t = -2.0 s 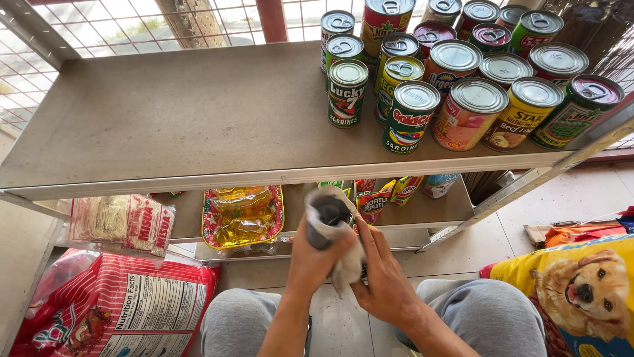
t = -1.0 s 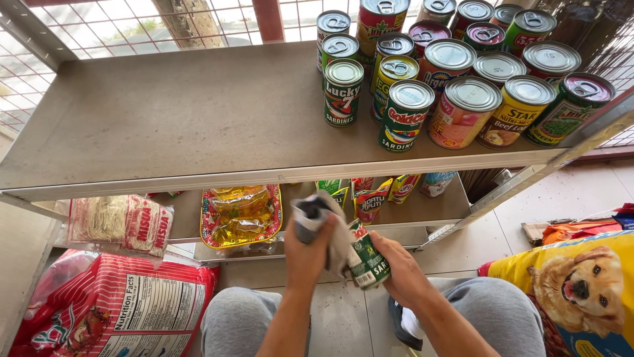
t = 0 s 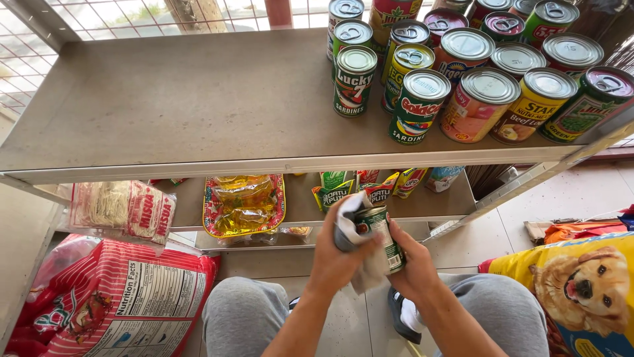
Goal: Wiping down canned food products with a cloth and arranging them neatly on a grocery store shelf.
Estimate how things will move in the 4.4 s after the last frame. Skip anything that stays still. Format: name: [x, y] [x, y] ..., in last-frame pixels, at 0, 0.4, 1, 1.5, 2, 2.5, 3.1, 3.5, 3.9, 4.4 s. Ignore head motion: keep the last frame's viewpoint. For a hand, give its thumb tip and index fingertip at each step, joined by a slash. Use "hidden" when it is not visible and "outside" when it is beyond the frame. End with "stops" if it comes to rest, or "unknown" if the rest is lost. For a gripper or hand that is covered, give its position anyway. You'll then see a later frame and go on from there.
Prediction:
green Gold Cup sardine can: [381, 240] [382, 229] [378, 231] [375, 230] [380, 237] [376, 233] [386, 242] [385, 240] [378, 258] [378, 252]
left hand: [377, 239]/[357, 204] [387, 255]/[359, 199] [384, 258]/[359, 196] [385, 259]/[357, 196] [386, 273]/[361, 197] [383, 249]/[358, 200] [378, 244]/[361, 202] [391, 274]/[368, 198] [366, 246]/[355, 204] [370, 241]/[358, 206]
right hand: [394, 223]/[372, 216] [396, 218]/[369, 218] [394, 225]/[370, 215] [392, 221]/[366, 212] [396, 218]/[365, 221] [396, 220]/[370, 218] [403, 219]/[374, 225] [404, 218]/[370, 223] [384, 231]/[357, 235] [385, 227]/[360, 228]

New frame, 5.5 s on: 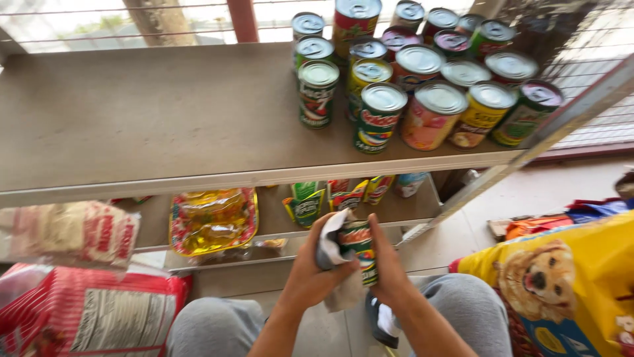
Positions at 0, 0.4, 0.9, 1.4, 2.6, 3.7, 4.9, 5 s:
grey and white cloth: [335, 250] [321, 243] [320, 233] [330, 243] [324, 237] [331, 245] stops
green Gold Cup sardine can: [360, 252] [360, 247] [359, 243] [363, 242] [353, 263] [368, 245] [356, 265] [356, 268]
left hand: [354, 263]/[340, 217] [338, 245]/[328, 226] [337, 246]/[320, 216] [353, 260]/[331, 215] [334, 237]/[326, 223] [342, 255]/[338, 223] [327, 239]/[327, 227] [342, 250]/[332, 224]
right hand: [374, 220]/[344, 233] [373, 216]/[341, 230] [368, 216]/[343, 228] [373, 214]/[348, 230] [360, 230]/[337, 245] [384, 215]/[363, 233] [357, 229]/[343, 251] [351, 233]/[341, 253]

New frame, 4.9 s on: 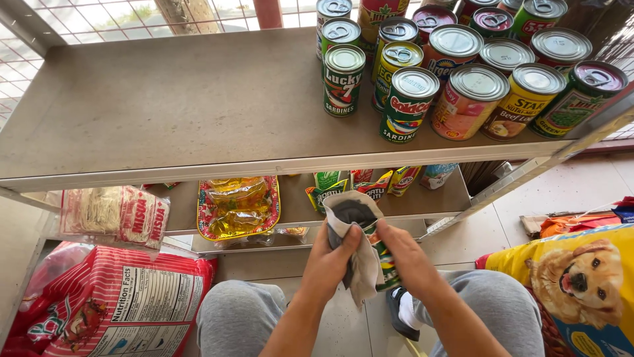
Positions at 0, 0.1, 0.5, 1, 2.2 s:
grey and white cloth: [354, 230] [356, 234] [365, 245] [336, 220] [328, 216]
green Gold Cup sardine can: [382, 258] [383, 261] [393, 257] [387, 239] [414, 206]
left hand: [354, 230]/[354, 218] [370, 242]/[359, 215] [387, 287]/[364, 209] [347, 229]/[335, 201] [335, 209]/[327, 200]
right hand: [385, 221]/[370, 243] [379, 225]/[367, 245] [391, 218]/[376, 244] [404, 211]/[370, 222] [399, 218]/[415, 181]

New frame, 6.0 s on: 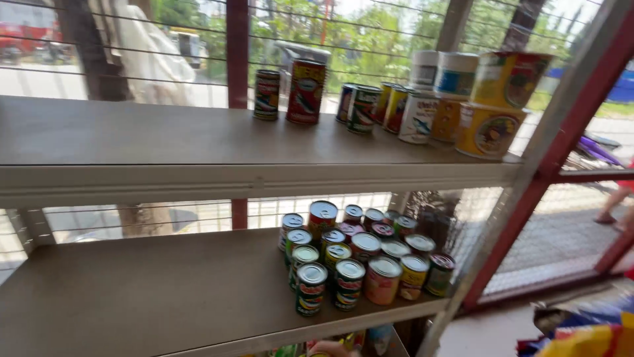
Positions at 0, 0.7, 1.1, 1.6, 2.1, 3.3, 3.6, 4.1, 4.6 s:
green Gold Cup sardine can: [310, 289] [310, 289] [310, 289] [310, 289] [310, 289] [319, 292] [301, 288] [228, 248] [234, 232]
Lucky 7 sardine can: [303, 261] [303, 261] [303, 261] [303, 261] [303, 261] [299, 270] [273, 272] [196, 237] [184, 246]

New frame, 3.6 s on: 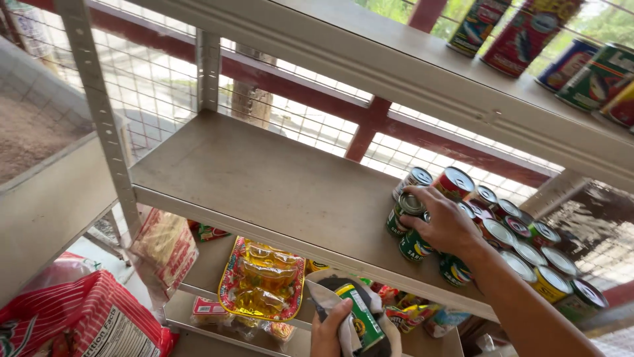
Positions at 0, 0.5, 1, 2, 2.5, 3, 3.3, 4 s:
grey and white cloth: [342, 312] [323, 292] [322, 295] [326, 292] [317, 287] [312, 292] [310, 295] [327, 310]
green Gold Cup sardine can: [418, 241] [354, 175] [363, 164] [372, 166] stops
Lucky 7 sardine can: [404, 213] [339, 153] [327, 155] stops
light green 555 sardine can: [425, 202] [425, 202] [425, 202] [414, 211] [311, 150] [295, 140] stops
yellow-green Mega sardine can: [463, 232] [463, 232] [463, 232] [463, 232] [463, 232] [463, 232] [463, 232] [451, 233]
green can with yellow and white label: [359, 316] [348, 303] [346, 305] [351, 304] [347, 297] [338, 300] [333, 302] [335, 306]
left hand: [344, 304]/[345, 292] [336, 302]/[329, 289] [333, 301]/[327, 294] [334, 296]/[335, 293] [333, 292]/[333, 287] unknown
right hand: [402, 219]/[407, 186] [342, 158]/[344, 132] [357, 165]/[362, 141] [432, 214]/[426, 196] [314, 155]/[323, 138] [306, 145]/[316, 122] [382, 194]/[382, 175] [442, 239]/[459, 206]

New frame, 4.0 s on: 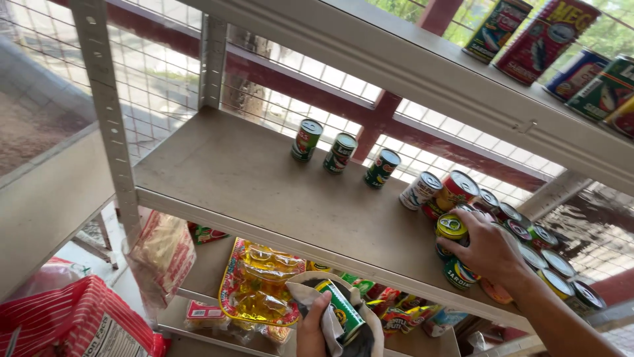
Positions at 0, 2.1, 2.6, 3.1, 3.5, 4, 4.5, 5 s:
grey and white cloth: [332, 315] hidden [324, 309] [320, 311] [321, 304] [314, 299] [307, 293] [300, 288]
green Gold Cup sardine can: [461, 272] [263, 129] stops
yellow-green Mega sardine can: [451, 235] [229, 116] stops
dark can with yellow stripe: [454, 215] [454, 215] [454, 215] [442, 221] [382, 211] [219, 148] [190, 127] [198, 123]
green can with yellow and white label: [340, 310] hidden [335, 311] [327, 311] [342, 309] [337, 306] [331, 302] [326, 298]
right hand: [442, 241]/[457, 209] [280, 151]/[282, 133] [458, 224]/[476, 204] [436, 232]/[463, 202] [373, 213]/[385, 187] [216, 140]/[217, 128] [195, 133]/[202, 128] [220, 157]/[223, 143]

